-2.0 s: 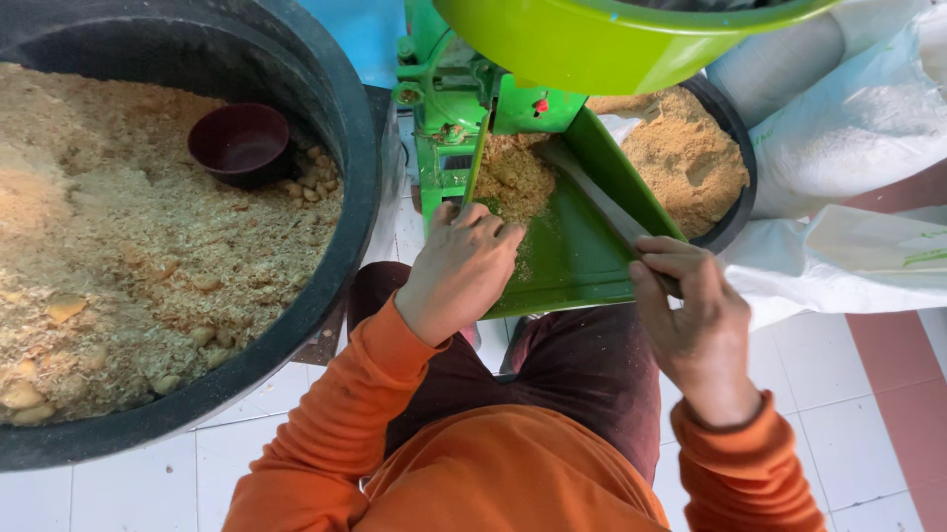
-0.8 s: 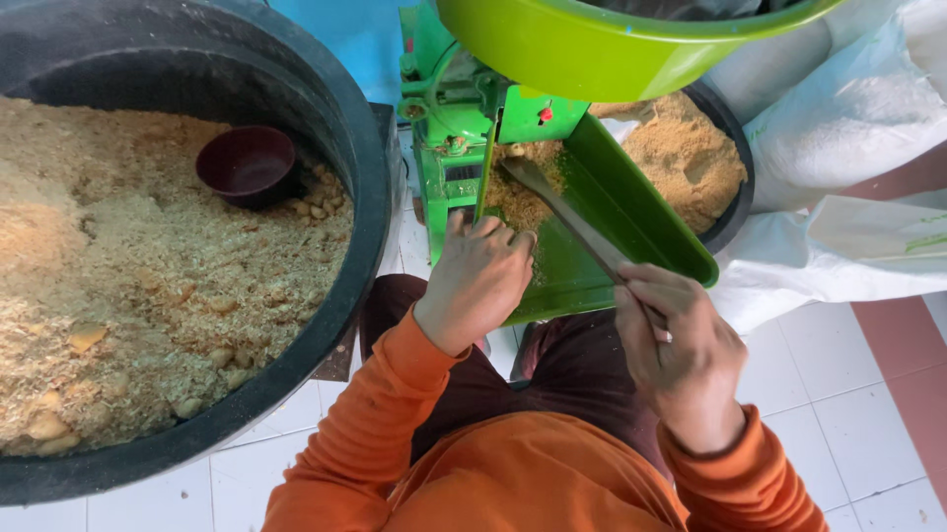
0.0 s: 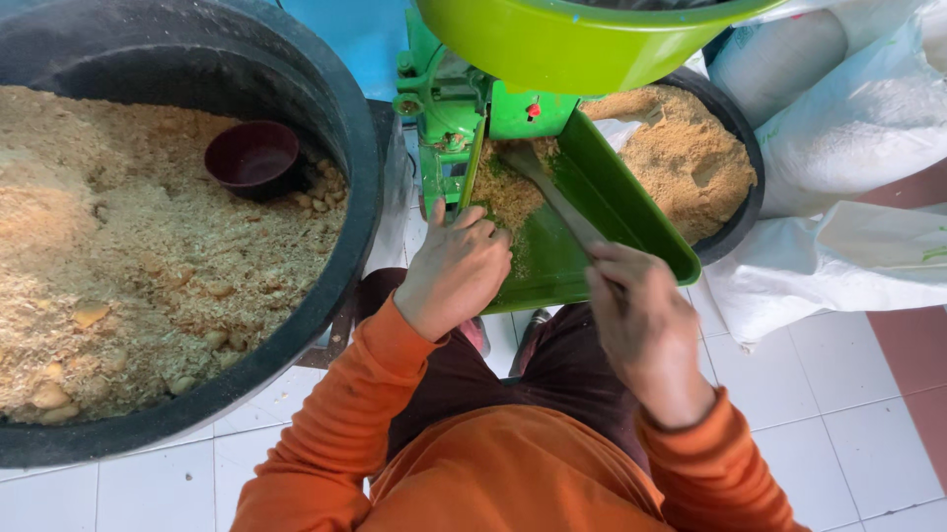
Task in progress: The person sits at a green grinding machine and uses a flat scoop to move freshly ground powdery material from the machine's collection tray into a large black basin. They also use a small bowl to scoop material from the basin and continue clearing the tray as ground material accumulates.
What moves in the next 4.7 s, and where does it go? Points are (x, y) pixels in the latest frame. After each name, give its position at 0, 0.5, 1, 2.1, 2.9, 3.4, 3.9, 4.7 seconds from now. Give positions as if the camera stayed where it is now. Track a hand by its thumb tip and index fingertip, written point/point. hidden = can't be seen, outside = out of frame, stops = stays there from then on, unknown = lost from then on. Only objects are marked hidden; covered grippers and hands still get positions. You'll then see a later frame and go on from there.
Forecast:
wooden spatula: (565, 213) (656, 294) (633, 206) (602, 162) (403, 98) stops
small maroon and black bowl: (253, 158) (253, 158) (253, 158) (245, 150) (194, 137) (149, 126) (164, 124) (151, 120)
left hand: (505, 256)/(495, 255) (492, 241)/(502, 223) (385, 213)/(388, 191) (238, 145)/(225, 141) unknown
right hand: (591, 262)/(611, 257) (750, 345)/(778, 335) (790, 272)/(803, 281) (719, 204)/(724, 196) (431, 211)/(416, 194) (313, 227)/(303, 224) (284, 218)/(294, 218) (182, 78)/(172, 68)

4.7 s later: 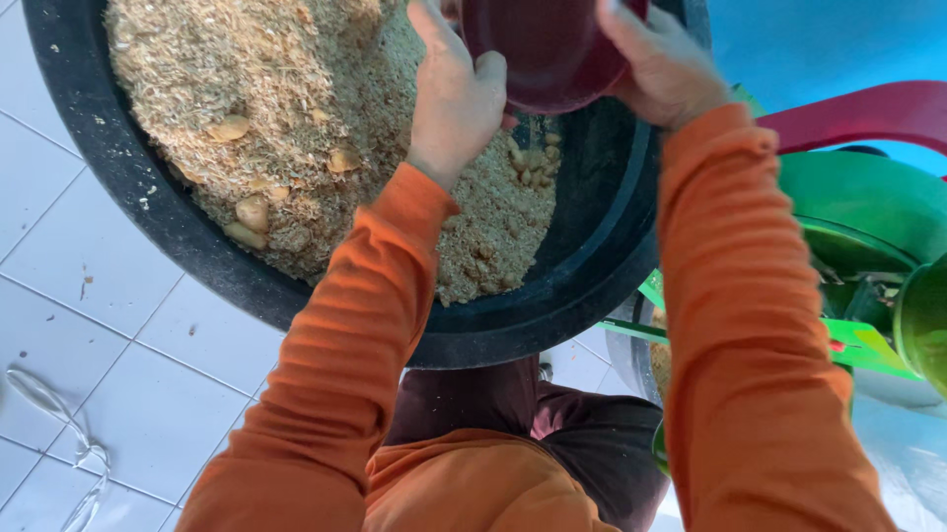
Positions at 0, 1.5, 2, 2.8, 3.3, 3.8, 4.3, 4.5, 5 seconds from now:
small maroon and black bowl: (550, 44) (577, 138) (533, 75) (543, 42) (534, 133) (549, 184) (547, 192) (561, 178) (612, 128)
left hand: (485, 54)/outside (469, 7)/outside (481, 15)/outside (459, 1)/outside (485, 36)/outside (516, 65)/(483, 49) (516, 66)/(485, 48) (527, 59)/(495, 34) (588, 72)/(564, 23)
right hand: (613, 34)/(599, 2) (580, 129)/(575, 72) (527, 106)/(498, 63) (541, 71)/outside (548, 166)/(524, 108) (560, 191)/(542, 143) (553, 190)/(523, 154) (572, 168)/(544, 135) (639, 128)/(609, 110)

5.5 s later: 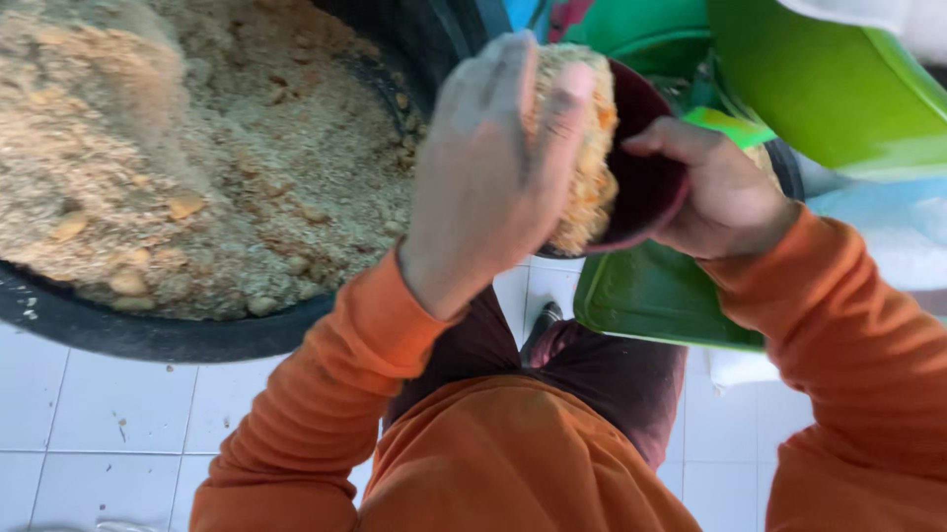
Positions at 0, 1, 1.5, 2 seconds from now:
small maroon and black bowl: (610, 154) (757, 232) (769, 278) (735, 234)
left hand: (568, 103)/(521, 46) (677, 179)/(696, 168) (647, 285)/(660, 253) (647, 257)/(645, 241)
right hand: (635, 141)/(583, 114) (759, 279)/(845, 238) (784, 331)/(877, 291) (752, 280)/(813, 233)

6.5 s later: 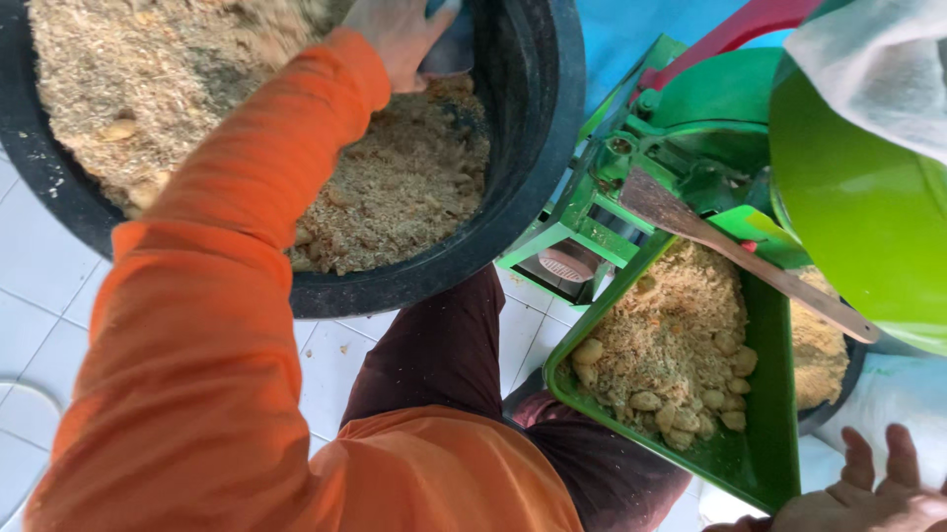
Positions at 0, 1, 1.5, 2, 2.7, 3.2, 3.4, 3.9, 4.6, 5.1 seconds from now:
wooden spatula: (744, 259) (705, 235) (749, 343) (810, 491) (787, 422) (750, 394) (751, 377) (748, 390) (726, 352) (748, 390)
small maroon and black bowl: (444, 41) hidden hidden hidden (409, 103) stops
left hand: (422, 68)/outside (620, 265)/(653, 231) unknown
right hand: (928, 484)/(915, 451) (849, 309)/(843, 270) (819, 450)/(807, 439) outside (854, 524)/outside (782, 462)/(825, 498) (782, 457)/(832, 495) (813, 480)/(844, 514) (742, 432)/(787, 466) (792, 488)/(833, 521)

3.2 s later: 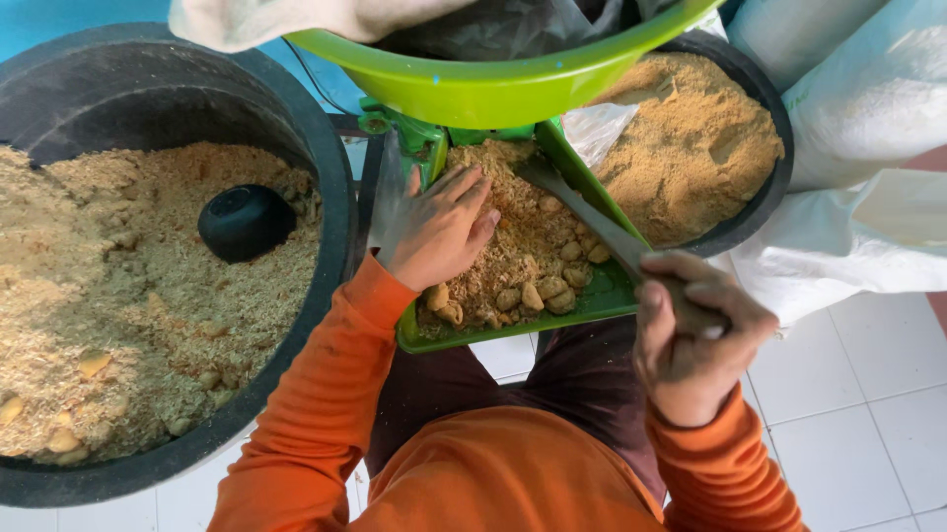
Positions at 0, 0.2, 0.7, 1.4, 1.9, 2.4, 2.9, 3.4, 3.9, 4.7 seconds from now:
wooden spatula: (610, 233) (592, 222) (601, 233) (566, 216) (604, 232) (600, 226) (555, 215) (630, 238) (612, 241) (574, 209)
left hand: (490, 217)/(482, 181) (493, 221)/(482, 185) (500, 208)/(475, 169) (489, 228)/(475, 200) (489, 236)/(477, 200) (489, 241)/(477, 201) (487, 239)/(478, 201) (486, 238)/(481, 202) (486, 238)/(479, 205) (501, 246)/(486, 202)
right hand: (639, 273)/(685, 276) (624, 272)/(676, 271) (655, 271)/(700, 278) (597, 275)/(642, 274) (650, 290)/(696, 291) (652, 288)/(693, 292) (579, 278)/(605, 270) (682, 296)/(730, 290) (647, 287)/(691, 289) (614, 273)/(640, 255)

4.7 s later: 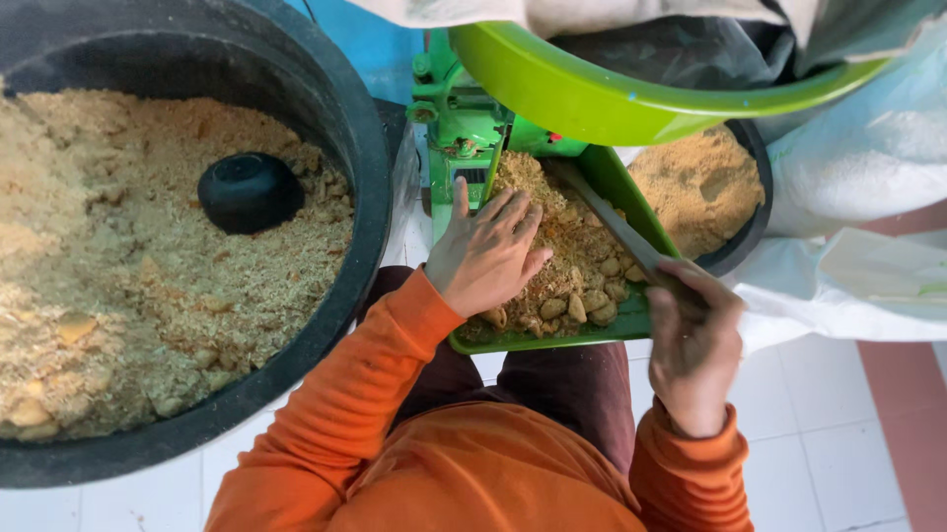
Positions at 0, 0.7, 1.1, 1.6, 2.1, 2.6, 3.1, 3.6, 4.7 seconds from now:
wooden spatula: (618, 229) (633, 221) (634, 221) (634, 220) (634, 220) (699, 275) (703, 277) (633, 225) (709, 271)
left hand: (545, 255)/(534, 210) (543, 262)/(514, 219) (535, 232)/(517, 214) (534, 203)/(513, 193) (536, 250)/(539, 233) (533, 250)/(507, 255) (565, 221)/(543, 209) (499, 314)/(489, 315) (572, 196)/(556, 178)
right hand: (669, 297)/(699, 283) (681, 272)/(702, 256) unknown

